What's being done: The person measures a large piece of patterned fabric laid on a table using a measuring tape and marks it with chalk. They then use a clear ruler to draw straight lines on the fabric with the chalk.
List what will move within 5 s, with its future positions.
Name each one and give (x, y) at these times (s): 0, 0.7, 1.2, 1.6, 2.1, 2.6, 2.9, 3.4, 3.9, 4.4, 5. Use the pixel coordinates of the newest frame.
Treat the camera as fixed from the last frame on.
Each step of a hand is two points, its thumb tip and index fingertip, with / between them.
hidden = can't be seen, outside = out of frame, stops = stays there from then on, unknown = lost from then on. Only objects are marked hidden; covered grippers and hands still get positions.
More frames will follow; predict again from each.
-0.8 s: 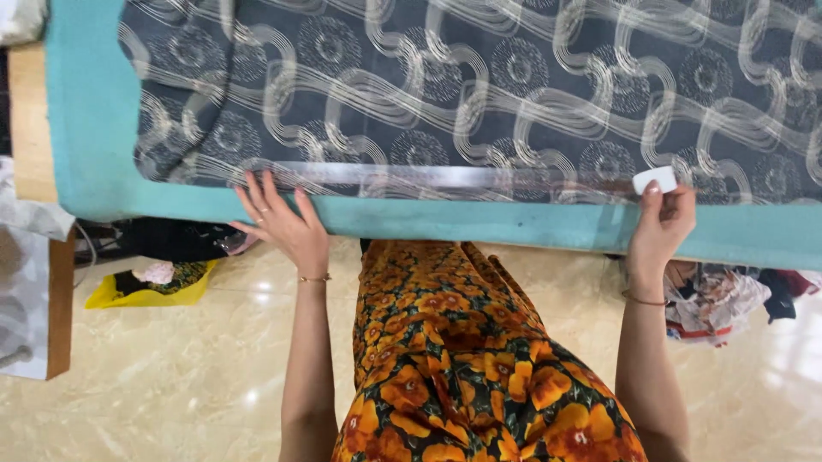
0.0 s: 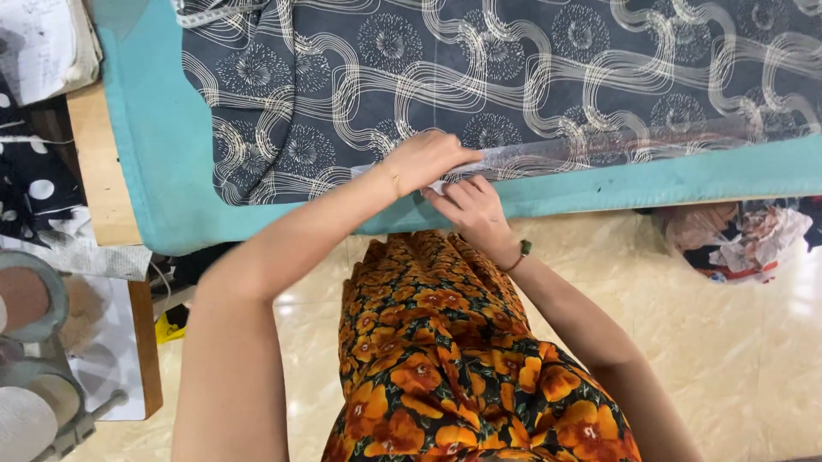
long clear ruler: (581, 150) (570, 151) (577, 152) (557, 163) (543, 161) (523, 170) (499, 186) (545, 176) outside outside outside
white tailor's chalk: (437, 187) (479, 173) (538, 177) (536, 182) (661, 165) (666, 214) (644, 227) (628, 237) (687, 264) (744, 222) outside
left hand: (453, 158)/(478, 151) (468, 153)/(504, 160) (540, 146)/(541, 149) (557, 152)/(588, 158) (544, 152)/(581, 161) (517, 177)/(534, 148) (495, 190)/(486, 167) (544, 186)/(537, 182) (682, 60)/(669, 54) (719, 149)/(714, 118) (566, 218)/(553, 200)
right hand: (444, 201)/(425, 188) (482, 188)/(463, 182) (531, 192)/(520, 183) (518, 207)/(506, 194) (656, 185)/(648, 170) (653, 228)/(660, 219) (635, 233)/(642, 224) (618, 243)/(621, 237) (618, 259)/(626, 252) (718, 228)/(717, 227) outside

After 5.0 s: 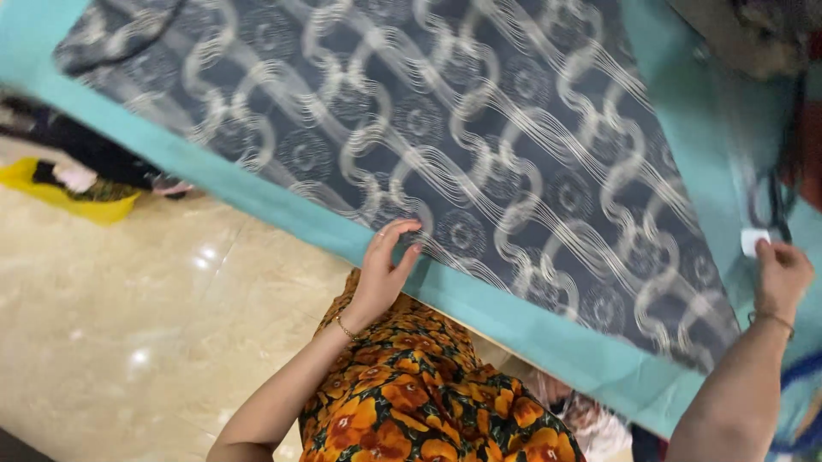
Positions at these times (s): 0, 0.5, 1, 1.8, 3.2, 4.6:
white tailor's chalk: (754, 241) hidden hidden hidden (775, 220) (775, 220)
white measuring tape: hidden hidden outside outside (362, 279) (794, 224)
left hand: (420, 246)/(419, 226) (271, 106)/(262, 92) outside (169, 21)/(162, 18) (239, 228)/(261, 246) (663, 297)/(687, 277)
right hand: (761, 247)/(764, 251) (710, 162)/(699, 171) (475, 129)/(482, 109) (307, 130)/(301, 124) (564, 315)/(538, 309) outside

